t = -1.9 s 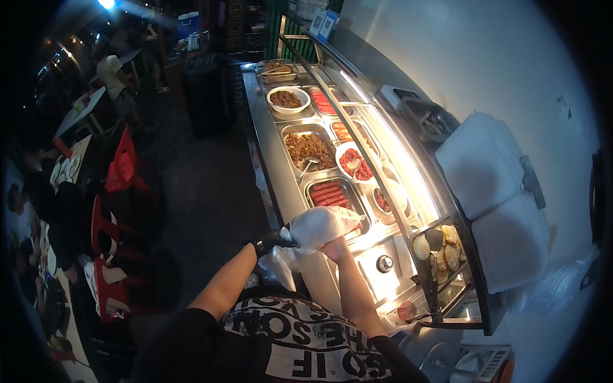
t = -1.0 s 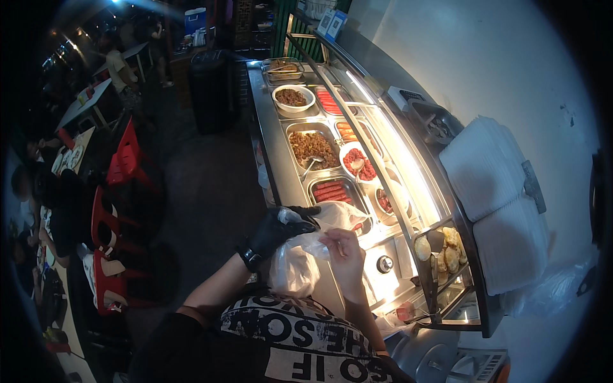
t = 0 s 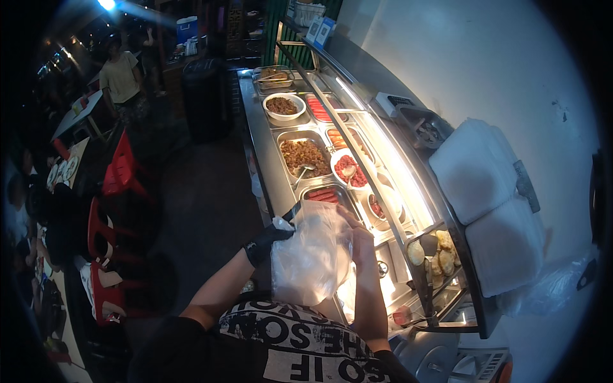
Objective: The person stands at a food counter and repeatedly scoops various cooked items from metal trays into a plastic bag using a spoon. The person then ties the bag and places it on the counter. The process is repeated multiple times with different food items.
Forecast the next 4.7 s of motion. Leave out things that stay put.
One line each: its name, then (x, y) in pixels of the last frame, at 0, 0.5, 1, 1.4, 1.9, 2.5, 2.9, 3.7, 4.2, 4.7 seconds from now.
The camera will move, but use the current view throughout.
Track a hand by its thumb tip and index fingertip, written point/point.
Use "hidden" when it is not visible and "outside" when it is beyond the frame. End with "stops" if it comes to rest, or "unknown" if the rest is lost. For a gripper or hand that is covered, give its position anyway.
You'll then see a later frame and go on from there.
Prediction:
bundle of clear plastic bags: (302, 263) (264, 259) (276, 267) (294, 272) (290, 267) (265, 255) (273, 269) (300, 271) (294, 269) (256, 248)
left hand: (292, 233)/(301, 224) (258, 240)/(257, 227) (286, 232)/(293, 223) (304, 235)/(302, 242) (292, 227)/(300, 224) (278, 225)/(284, 225) (297, 228)/(304, 218) (297, 218)/(303, 230) (297, 242)/(303, 227) (262, 237)/(263, 228)
right hand: (355, 226)/(343, 214) (338, 234)/(336, 228) (306, 241)/(308, 222) (343, 233)/(331, 240) (348, 228)/(335, 219) (334, 241)/(343, 232) (318, 239)/(322, 226) (332, 242)/(327, 231) (351, 224)/(337, 215) (356, 230)/(354, 228)

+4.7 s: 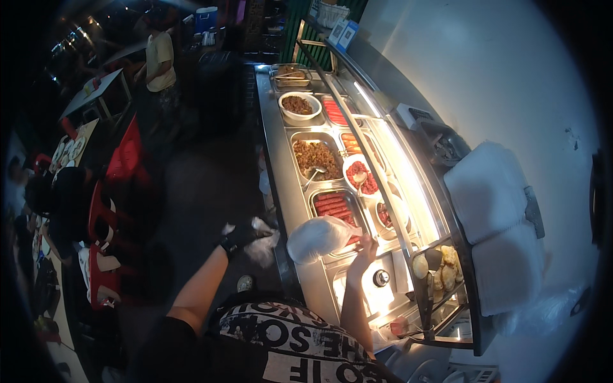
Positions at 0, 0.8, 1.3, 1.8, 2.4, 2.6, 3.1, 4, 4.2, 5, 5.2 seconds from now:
bundle of clear plastic bags: (261, 246) (293, 274) (293, 270) (305, 268) (290, 272) (282, 268) (267, 271) (272, 288) (283, 285) (272, 270) (253, 274)
left hand: (269, 236)/(269, 227) (306, 231)/(310, 234) (303, 223)/(311, 227) (289, 219)/(301, 225) (305, 240)/(309, 236) (301, 242)/(302, 240) (296, 251)/(307, 244) (301, 242)/(302, 242) (298, 237)/(297, 246) (286, 255)/(292, 244) (267, 250)/(271, 235)
right hand: (363, 238)/(361, 235) (324, 244)/(322, 236) (324, 245)/(321, 238) (370, 240)/(363, 237) (338, 231)/(324, 229) (335, 230)/(318, 228) (326, 259)/(333, 246) (323, 253)/(319, 252) (318, 266)/(313, 273) (335, 235)/(323, 228) (337, 239)/(331, 237)

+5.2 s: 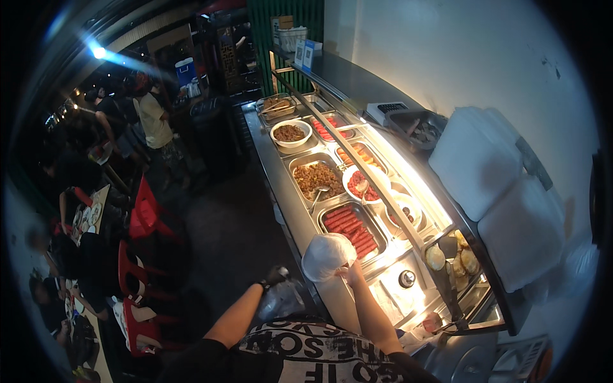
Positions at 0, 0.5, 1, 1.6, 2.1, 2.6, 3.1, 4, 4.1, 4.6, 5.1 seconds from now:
bundle of clear plastic bags: (282, 300) (261, 283) (217, 304) (202, 313) (211, 337) (192, 309) (221, 273) (269, 313) (268, 315) (303, 304) (311, 287)
small clear plastic scrap: hidden hidden (276, 299) (294, 303) (280, 291) hidden hidden hidden hidden hidden hidden
left hand: (291, 276)/(293, 261) (273, 251)/(276, 239) (180, 286)/(181, 280) (218, 321)/(223, 315) (217, 331)/(215, 326) (196, 288)/(201, 289) (216, 247)/(222, 244) (257, 288)/(256, 283) (264, 294)/(265, 290) (295, 270)/(304, 274) (278, 247)/(293, 251)
right hand: (353, 252)/(348, 251) (290, 269)/(292, 244) (281, 296)/(282, 293) (295, 318)/(292, 315) (277, 300)/(278, 298) (194, 291)/(188, 290) (241, 231)/(240, 216) (295, 278)/(291, 278) (303, 292)/(303, 294) (339, 288)/(340, 283) (356, 261)/(349, 250)

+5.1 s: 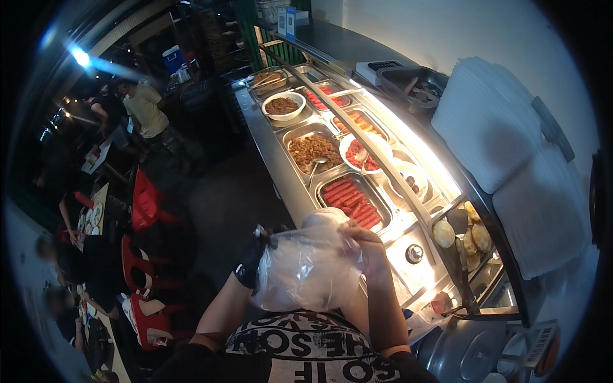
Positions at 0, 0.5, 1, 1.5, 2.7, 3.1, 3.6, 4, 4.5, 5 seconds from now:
bundle of clear plastic bags: (305, 273) (301, 275) (310, 265) (278, 275) (293, 299) (299, 298) (297, 297) (306, 301) (317, 274) (302, 282)
left hand: (266, 231)/(284, 233) (309, 233)/(317, 231) (314, 231)/(319, 229) (281, 233)/(291, 224) (273, 252)/(280, 242) (280, 257)/(287, 247) (279, 257)/(279, 248) (280, 257)/(289, 256) (281, 221)/(308, 224) (303, 241)/(307, 238)
right hand: (353, 242)/(344, 229) (354, 227)/(341, 224) (348, 214)/(330, 220) (346, 248)/(353, 234) (301, 268)/(303, 254) (313, 261)/(315, 247) (309, 263)/(308, 251) (313, 270)/(312, 270) (374, 222)/(361, 206) (348, 224)/(332, 223)

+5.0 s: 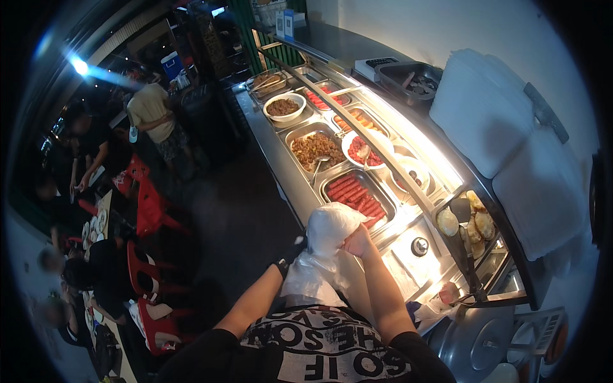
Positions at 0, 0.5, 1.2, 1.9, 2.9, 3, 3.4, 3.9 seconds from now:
bundle of clear plastic bags: (310, 279) (287, 265) (312, 292) (330, 263) (289, 271) (293, 281) (307, 286) (329, 260)
left hand: (310, 238)/(314, 235) (282, 239)/(284, 217) (304, 247)/(307, 251) (302, 218)/(316, 210) (284, 250)/(286, 231) (290, 252)/(291, 229) (297, 245)/(298, 245) (287, 217)/(312, 221)
right hand: (354, 219)/(338, 219) (342, 243)/(344, 226) (326, 257)/(325, 249) (367, 216)/(356, 198) (314, 253)/(315, 233) (311, 255)/(310, 234) (320, 252)/(318, 248) (382, 216)/(374, 198)

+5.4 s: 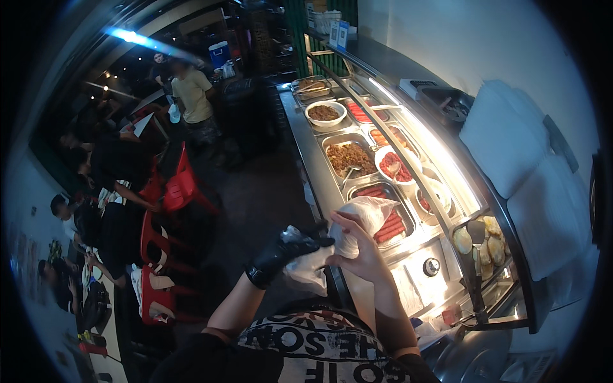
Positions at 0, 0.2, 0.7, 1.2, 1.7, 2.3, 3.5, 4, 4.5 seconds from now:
bundle of clear plastic bags: (307, 265) (313, 271) (311, 259) (313, 262) (346, 251) (319, 271) (315, 277) (327, 276) (340, 256)
left hand: (315, 248)/(322, 228) (316, 246)/(323, 232) (314, 225)/(318, 223) (314, 225)/(322, 228) (322, 204)/(340, 209) (334, 239)/(338, 241) (320, 243)/(329, 231) (330, 239)/(337, 246) (318, 206)/(335, 214)
right hand: (327, 256)/(333, 220) (331, 253)/(332, 223) (344, 239)/(338, 232) (333, 245)/(335, 238) (400, 207)/(391, 193) (376, 224)/(361, 224) (347, 250)/(344, 242) (347, 244)/(348, 249) (407, 220)/(397, 203)

